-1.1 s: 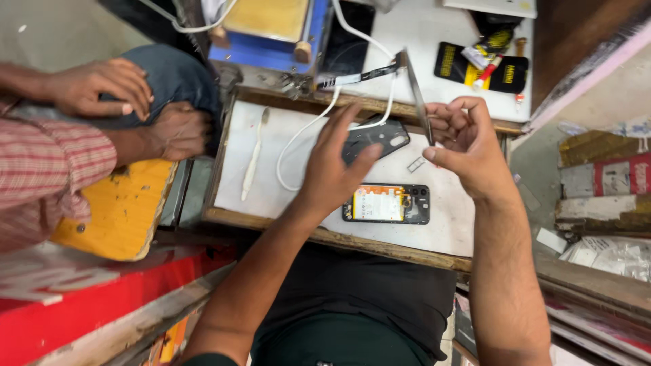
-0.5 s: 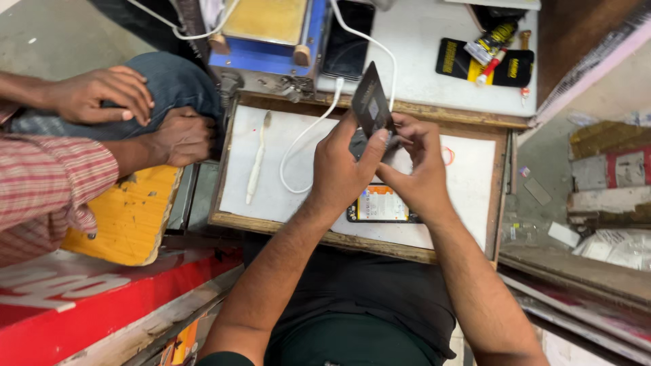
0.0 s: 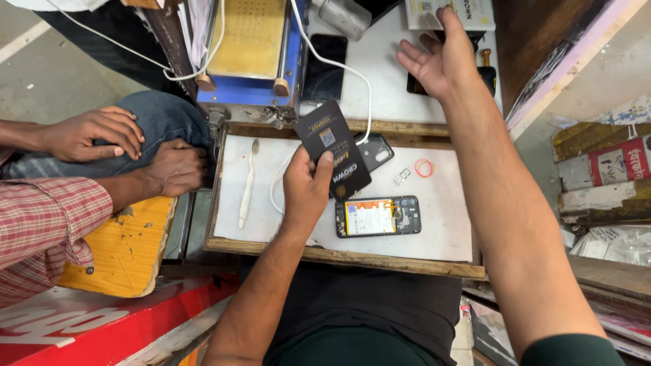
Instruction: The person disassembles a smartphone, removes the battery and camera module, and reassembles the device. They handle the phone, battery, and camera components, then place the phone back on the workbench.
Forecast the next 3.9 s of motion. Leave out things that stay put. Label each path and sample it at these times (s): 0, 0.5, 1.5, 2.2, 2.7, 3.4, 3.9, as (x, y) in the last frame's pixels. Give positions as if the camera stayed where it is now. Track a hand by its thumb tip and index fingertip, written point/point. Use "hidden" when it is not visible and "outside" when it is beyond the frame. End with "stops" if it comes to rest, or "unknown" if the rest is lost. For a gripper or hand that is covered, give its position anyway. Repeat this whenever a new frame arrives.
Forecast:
black Crown phone screen panel: (334, 150) (354, 147) (355, 226) (331, 224) (328, 213) hidden hidden
white Crown packaging sleeve: (450, 12) (447, 15) (449, 158) (396, 191) (376, 201) (384, 183) (336, 115)
left hand: (330, 153)/(331, 141) (344, 175)/(341, 156) (349, 219)/(360, 210) (333, 218)/(338, 194) (344, 180)/(348, 159) (381, 213)/(388, 151) (294, 104)/(290, 92)
right hand: outside (463, 22)/(460, 29) (460, 153)/(437, 121) (401, 208)/(388, 168) (375, 222)/(370, 170) (378, 215)/(392, 127) (468, 147)/(448, 131)

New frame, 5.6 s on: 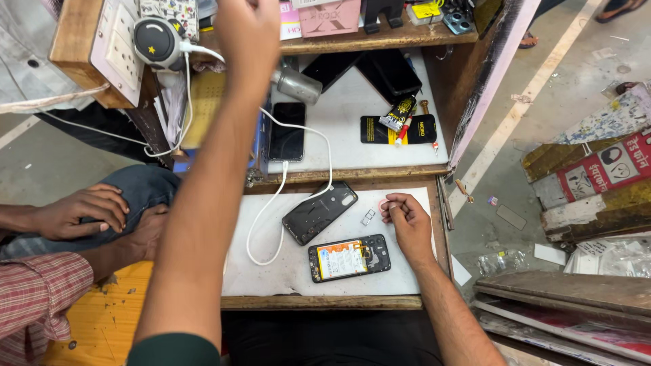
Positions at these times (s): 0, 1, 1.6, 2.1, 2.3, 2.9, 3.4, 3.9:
small red screwdriver: (404, 130) (424, 131) (354, 267) (271, 237) (307, 244) (279, 214) (283, 212) (274, 217)
black and yellow screen protector: (398, 129) (396, 139) (393, 146) stops
right hand: (389, 199)/(384, 191) (418, 133)/(424, 126) (371, 267)/(369, 259) (375, 265)/(374, 240) (371, 275)/(369, 252) (368, 275)/(366, 255) (368, 274)/(366, 254) (366, 287)/(366, 253)

